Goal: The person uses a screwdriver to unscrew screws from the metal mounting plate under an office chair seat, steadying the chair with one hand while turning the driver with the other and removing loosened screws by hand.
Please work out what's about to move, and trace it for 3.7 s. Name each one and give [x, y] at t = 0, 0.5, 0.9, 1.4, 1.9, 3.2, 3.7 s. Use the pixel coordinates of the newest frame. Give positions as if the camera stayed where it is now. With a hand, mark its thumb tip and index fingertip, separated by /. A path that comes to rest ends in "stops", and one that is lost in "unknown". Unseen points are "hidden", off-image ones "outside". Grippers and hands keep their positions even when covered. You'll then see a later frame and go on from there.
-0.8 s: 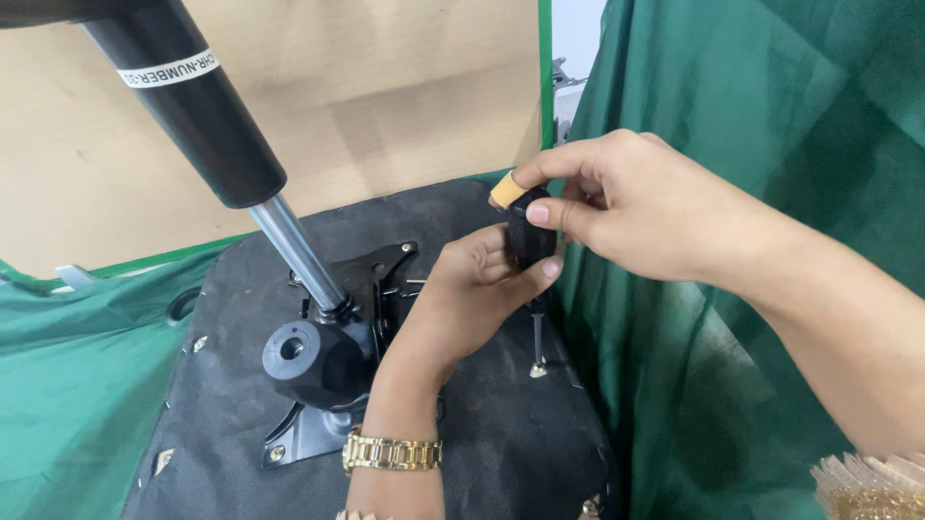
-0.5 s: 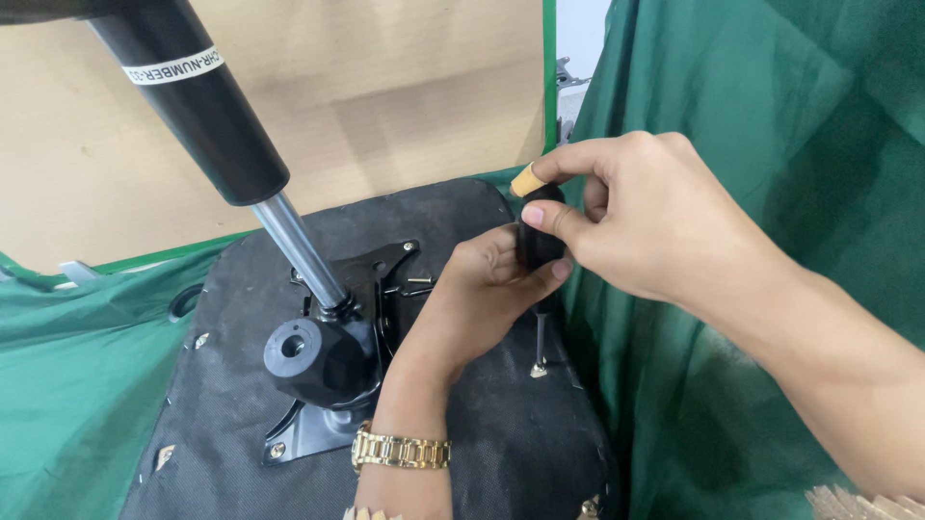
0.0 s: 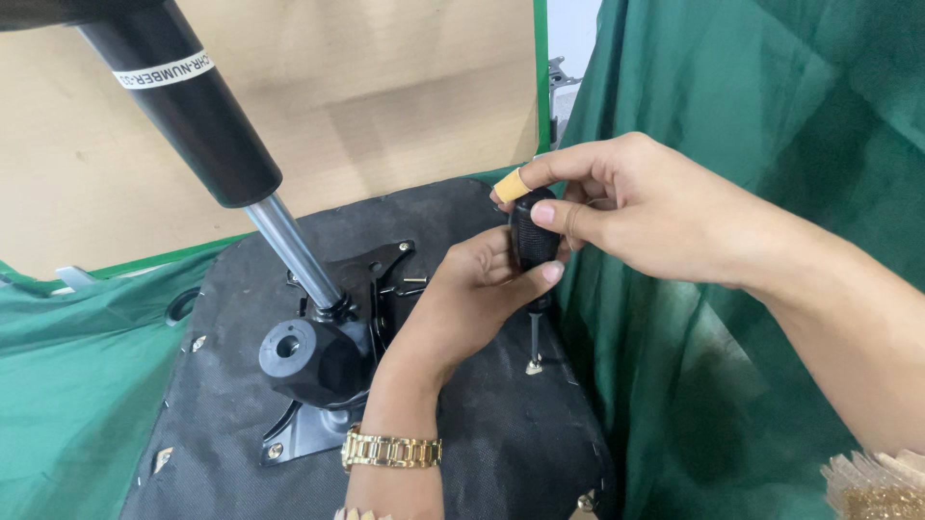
black-handled screwdriver: [535, 260] [554, 260] [545, 266] [541, 268] stops
left hand: [558, 268]/[564, 243] [570, 280]/[575, 263] [563, 276]/[568, 250] [566, 281]/[561, 263] [570, 275]/[572, 263] [586, 261]/[580, 262] [582, 262]/[578, 250]
right hand: [522, 210]/[496, 189] [521, 221]/[542, 188] [534, 224]/[512, 195] [515, 222]/[540, 201] [526, 209]/[517, 182] [537, 225]/[538, 198] [530, 215]/[528, 199]

